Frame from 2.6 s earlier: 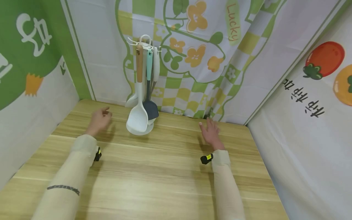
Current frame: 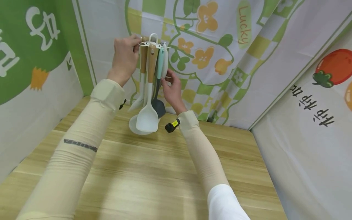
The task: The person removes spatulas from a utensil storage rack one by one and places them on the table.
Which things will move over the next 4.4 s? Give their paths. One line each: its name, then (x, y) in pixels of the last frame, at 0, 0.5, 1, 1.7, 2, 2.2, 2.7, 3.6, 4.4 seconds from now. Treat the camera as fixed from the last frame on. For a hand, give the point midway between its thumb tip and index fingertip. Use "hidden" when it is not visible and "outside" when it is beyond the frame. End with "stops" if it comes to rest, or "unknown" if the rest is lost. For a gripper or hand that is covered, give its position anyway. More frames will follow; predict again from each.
white spatula with steel shaft: (162, 82) (163, 83) (168, 82) (175, 83) (178, 85) (179, 86) (182, 89) (185, 91) (189, 97)
right hand: (159, 74) (160, 73) (167, 71) (173, 74) (176, 76) (178, 77) (180, 79) (184, 82) (187, 85)

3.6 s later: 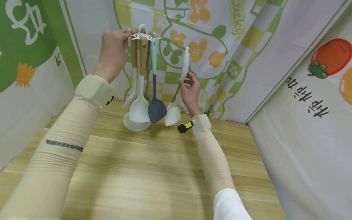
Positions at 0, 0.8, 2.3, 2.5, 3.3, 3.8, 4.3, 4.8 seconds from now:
white spatula with steel shaft: (179, 86) (183, 92) (178, 107) (176, 110) (172, 120) (171, 123) (170, 126) (170, 128)
right hand: (177, 76) (180, 80) (175, 93) (174, 95) (170, 103) (169, 107) (167, 110) (168, 111)

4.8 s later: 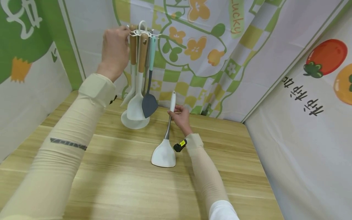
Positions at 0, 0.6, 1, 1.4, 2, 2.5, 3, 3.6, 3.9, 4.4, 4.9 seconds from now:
white spatula with steel shaft: (169, 126) (168, 128) (168, 130) (166, 132) stops
left hand: (125, 37) (125, 37) (125, 37) (125, 38) (125, 38) (126, 38) (126, 38) (126, 38) (127, 39) (131, 35) (127, 31)
right hand: (166, 109) (165, 111) (164, 114) (163, 117) (162, 119) (162, 119) (163, 119) (163, 119) (165, 119) (166, 118) (167, 116)

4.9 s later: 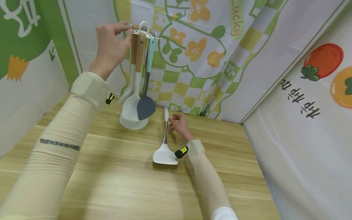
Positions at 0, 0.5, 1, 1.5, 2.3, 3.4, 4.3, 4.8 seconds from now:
stainless steel spatula: hidden (150, 76) (150, 76) (150, 76) (150, 76) (149, 80) (153, 82) (159, 84)
right hand: (166, 116) (166, 115) (165, 110) (161, 99) (156, 83) (147, 72) (148, 68) (154, 65)

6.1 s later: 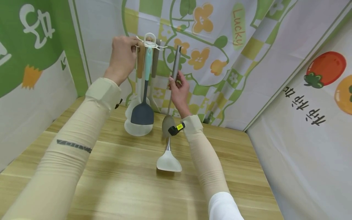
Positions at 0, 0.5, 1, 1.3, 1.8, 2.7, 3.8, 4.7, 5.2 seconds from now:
stainless steel spatula: (172, 92) (175, 93) (178, 95) (182, 96) (186, 100) (191, 103) (192, 108) (194, 113) (195, 116)
right hand: (168, 74) (171, 75) (176, 77) (179, 78) (184, 81) (189, 85) (191, 88) (191, 92) (192, 95)

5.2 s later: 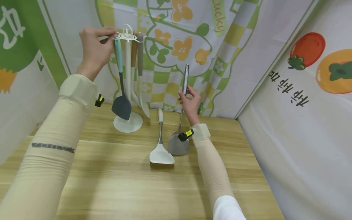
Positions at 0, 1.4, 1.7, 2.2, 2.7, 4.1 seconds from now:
stainless steel spatula: (183, 109) (186, 113) (187, 116) (187, 121) (186, 127) (183, 141)
right hand: (178, 88) (183, 91) (183, 94) (182, 99) (179, 107) (175, 123)

